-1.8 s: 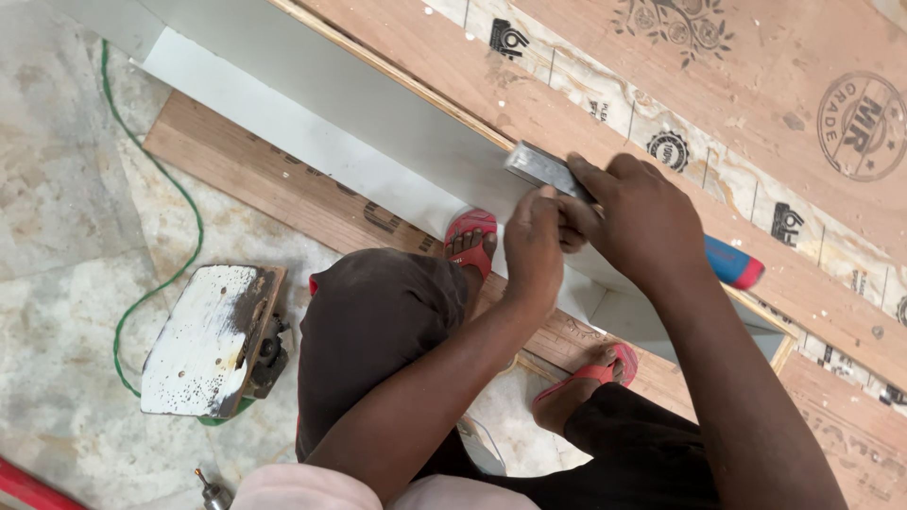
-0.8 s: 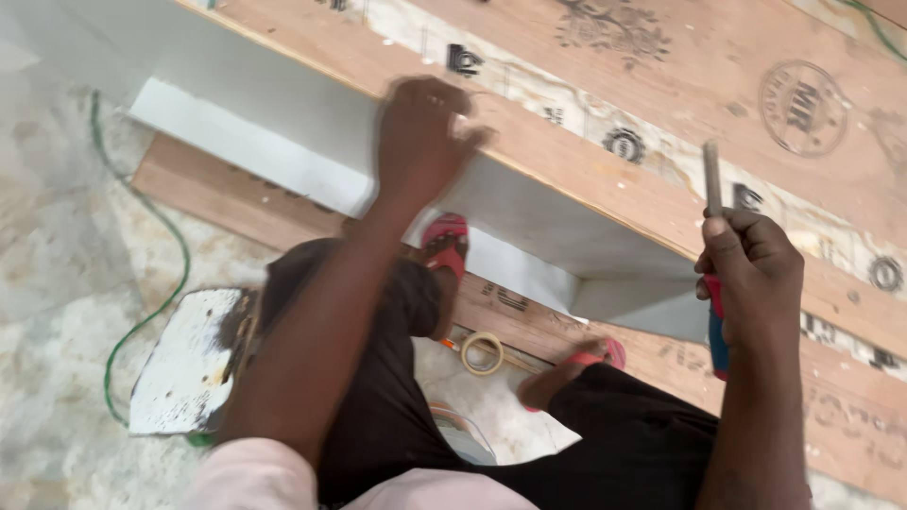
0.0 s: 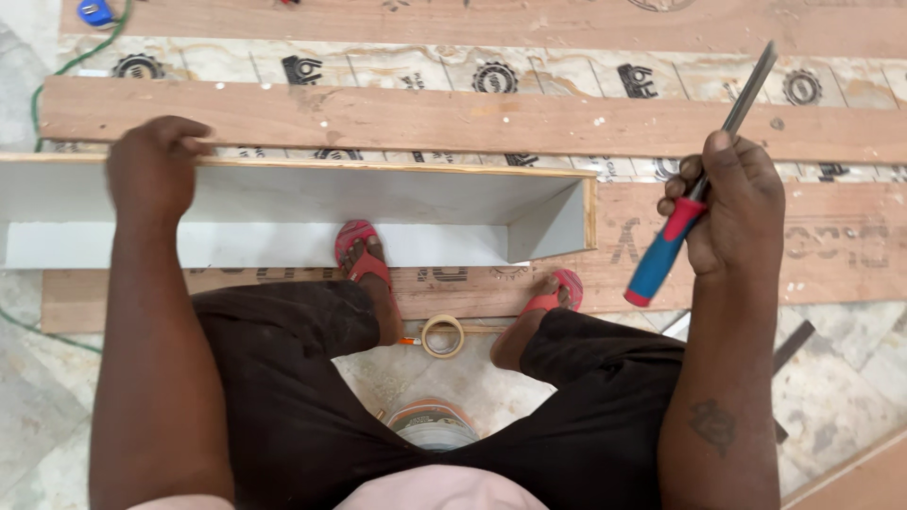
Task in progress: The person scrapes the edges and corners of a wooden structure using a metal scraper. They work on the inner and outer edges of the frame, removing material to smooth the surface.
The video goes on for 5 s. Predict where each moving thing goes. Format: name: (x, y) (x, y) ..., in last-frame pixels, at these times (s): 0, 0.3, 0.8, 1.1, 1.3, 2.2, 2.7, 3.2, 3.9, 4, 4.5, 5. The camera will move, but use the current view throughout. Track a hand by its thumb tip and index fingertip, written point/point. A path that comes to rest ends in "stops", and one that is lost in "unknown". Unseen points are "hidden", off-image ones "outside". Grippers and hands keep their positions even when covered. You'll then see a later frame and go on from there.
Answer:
chisel with blue and red handle: (704, 181) (738, 177) (752, 187) (731, 185) (730, 185) (659, 200) (646, 239) (639, 252) (626, 248) (625, 250) (624, 248) (656, 231)
long plywood box frame with white lining: (213, 210) (240, 212) (265, 197) (271, 190) (270, 186) (317, 153) stops
left hand: (191, 139)/(201, 130) (316, 151)/(308, 136) (497, 186)/(490, 167) (543, 182)/(521, 165) (535, 180)/(522, 165) (569, 167)/(547, 176) (556, 179)/(549, 169) (564, 193)/(553, 169) (564, 184)/(549, 170) (563, 184)/(549, 170) (563, 185)/(550, 169) (568, 172)/(551, 170)
right hand: (721, 133)/(711, 146) (787, 123)/(754, 128) (811, 139)/(770, 149) (794, 139)/(746, 154) (786, 138)/(746, 150) (658, 179)/(646, 170) (606, 228)/(614, 190) (595, 235)/(602, 201) (584, 228)/(598, 190) (582, 230)/(597, 193) (583, 228)/(597, 189) (627, 203)/(662, 178)

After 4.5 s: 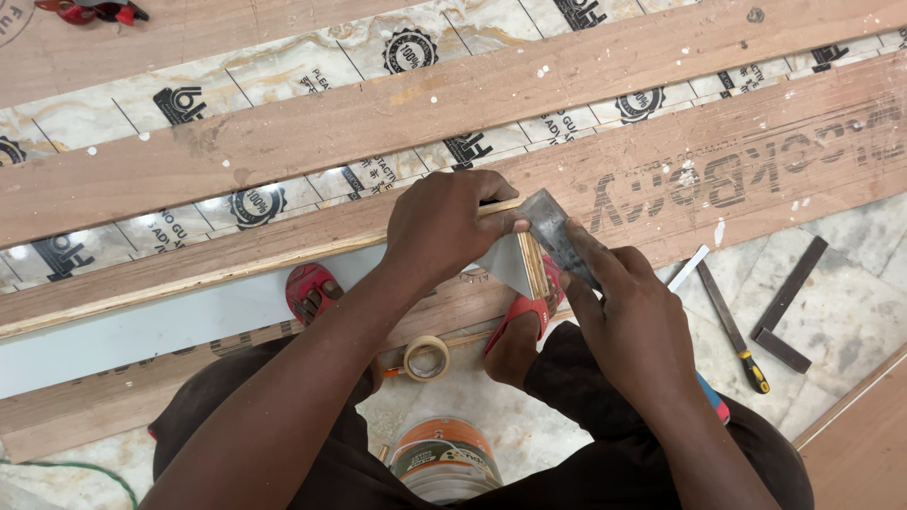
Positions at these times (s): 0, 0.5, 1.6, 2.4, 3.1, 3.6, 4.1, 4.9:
chisel with blue and red handle: (619, 303) (657, 276) (687, 298) (661, 350) (642, 353) (635, 344) (637, 343) (618, 339)
long plywood box frame with white lining: (191, 303) (194, 309) (210, 327) (196, 331) (192, 326) (183, 320) (183, 319) (188, 314)
left hand: (530, 230)/(511, 202) (533, 211)/(512, 207) (533, 294)/(512, 168) (515, 265)/(482, 251) (549, 275)/(524, 278) (543, 268)/(516, 270) stops
right hand: (565, 282)/(574, 225) (615, 246)/(656, 198) (622, 265)/(658, 237) (595, 325)/(612, 270) (579, 325)/(584, 267) (579, 323)/(582, 260) stops

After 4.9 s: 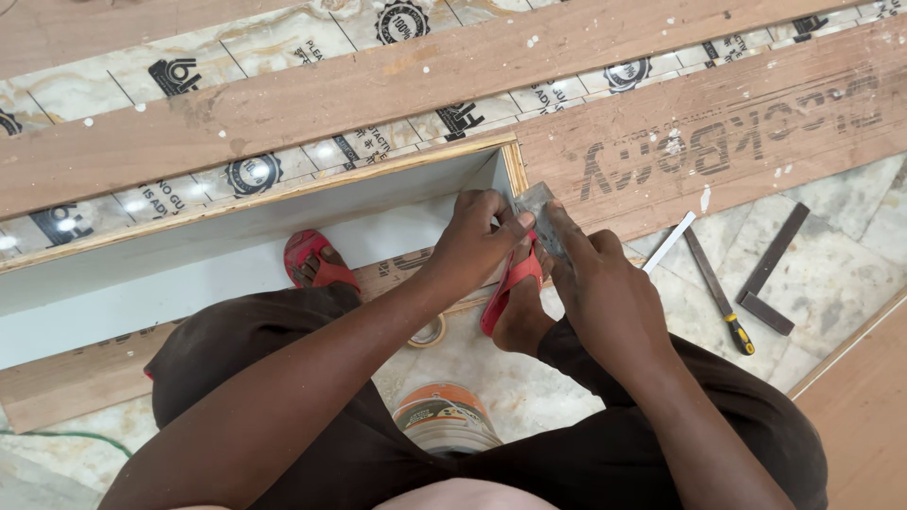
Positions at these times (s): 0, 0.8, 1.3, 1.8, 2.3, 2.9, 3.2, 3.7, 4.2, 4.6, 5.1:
chisel with blue and red handle: (592, 283) (583, 243) (655, 210) (593, 196) (562, 200) (842, 141) (723, 153) (830, 148) (737, 156) (728, 200) (664, 184)
long plywood box frame with white lining: (181, 262) (180, 267) (188, 263) (180, 267) (223, 245) (346, 229) (354, 229) stops
left hand: (527, 219)/(504, 232) (525, 190)/(504, 226) (538, 156)/(498, 127) (412, 130)/(397, 96) (141, 240)/(114, 226) (425, 189)/(405, 176) (429, 211)/(420, 210) (652, 216)/(651, 189) (609, 180)/(636, 179) (606, 201)/(628, 200) (550, 194)/(578, 201)
right hand: (553, 269)/(555, 206) (548, 228)/(561, 170) (615, 169)/(659, 162) (530, 168)/(577, 165) (511, 184)/(540, 155) (809, 77)/(858, 63) (642, 138)/(664, 72) (730, 166)/(723, 113) (641, 189)/(615, 141) (652, 223)/(636, 162) (592, 212)/(552, 168)

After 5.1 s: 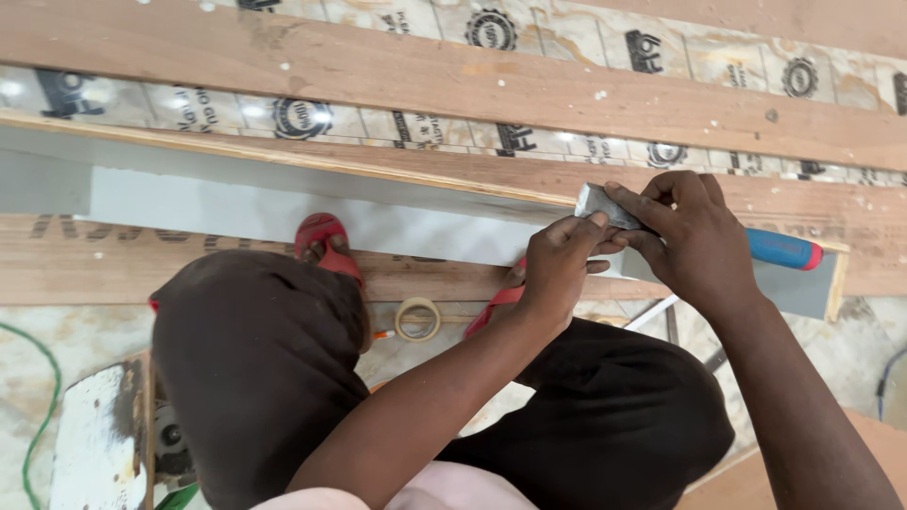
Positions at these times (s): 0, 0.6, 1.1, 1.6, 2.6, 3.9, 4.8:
chisel with blue and red handle: (697, 231) (670, 232) (659, 222) (647, 216) (504, 187) (443, 178) (392, 162)
left hand: (598, 215)/(613, 229) (594, 221)/(607, 237) (589, 214)/(604, 231) (573, 209)/(591, 233) (430, 191)/(459, 210) (378, 180)/(409, 196) (324, 165)/(356, 185)
right hand: (628, 240)/(612, 192) (609, 247)/(604, 194) (689, 250)/(653, 212) (678, 248)/(635, 208) (543, 216)/(487, 182) (478, 206)/(430, 173) (436, 183)/(389, 146)

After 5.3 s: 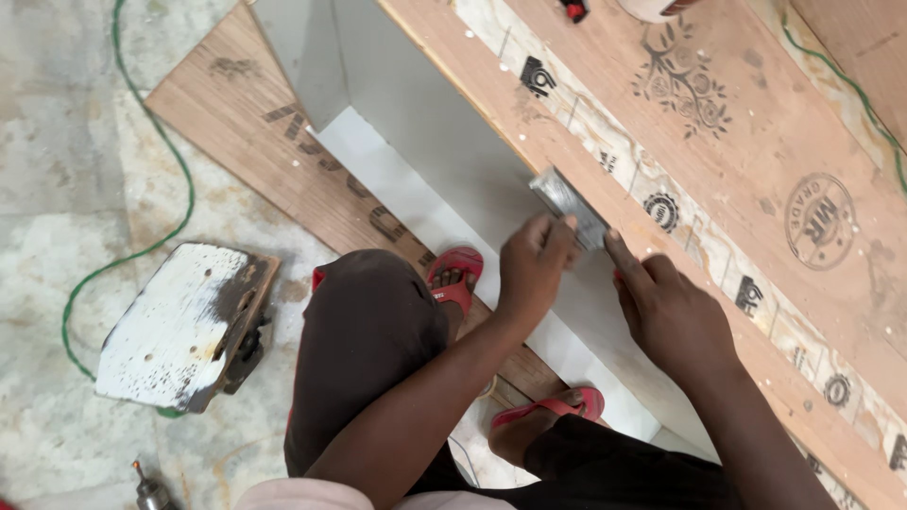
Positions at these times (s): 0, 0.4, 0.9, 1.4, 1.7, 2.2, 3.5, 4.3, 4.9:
chisel with blue and red handle: (609, 248) (534, 176) (546, 175) (527, 166) (553, 189) (530, 171) (485, 126) (576, 148) (583, 286)
long plywood box frame with white lining: (503, 234) (503, 234) (503, 234) (503, 234) (503, 234) (503, 234) (503, 234) (503, 234) (463, 278)
left hand: (571, 222)/(571, 245) (525, 179)/(532, 193) (536, 179)/(539, 193) (522, 180)/(524, 180) (550, 202)/(550, 201) (536, 200)/(531, 181) (488, 162)/(489, 135) (517, 168)/(519, 144) (356, 205)/(331, 177)
right hand: (617, 286)/(609, 236) (546, 216)/(532, 159) (557, 218)/(547, 159) (541, 213)/(527, 152) (558, 230)/(542, 169) (544, 210)/(521, 149) (498, 165)/(478, 96) (561, 189)/(583, 156) (589, 309)/(590, 285)

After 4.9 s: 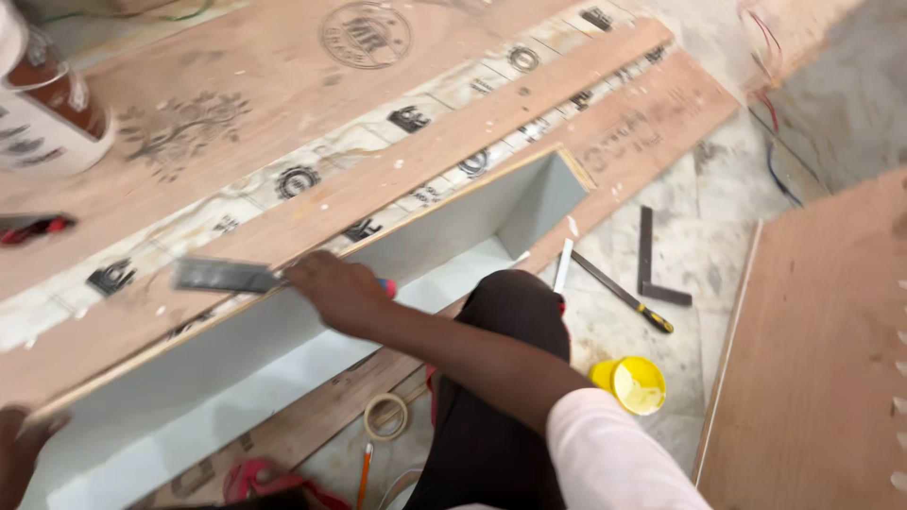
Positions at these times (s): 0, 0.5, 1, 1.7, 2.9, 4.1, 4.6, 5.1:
chisel with blue and red handle: (286, 282) (476, 192) (426, 207) (299, 336) (217, 447) (218, 428) (217, 427) (217, 418)
long plywood box frame with white lining: (213, 371) (319, 293) (419, 280) stops
left hand: (79, 416)/(33, 422) (252, 277)/(225, 268) (382, 274)/(369, 259) (264, 301)/(289, 308) outside/(180, 452) (220, 489)/(197, 432) (208, 484)/(183, 431) (220, 471)/(192, 418)
right hand: (312, 290)/(293, 274) (479, 212)/(476, 190) (408, 222)/(418, 188) (271, 327)/(275, 336) (200, 349)/(218, 375) (199, 342)/(225, 369) (199, 339)/(227, 365) (197, 328)/(222, 357)

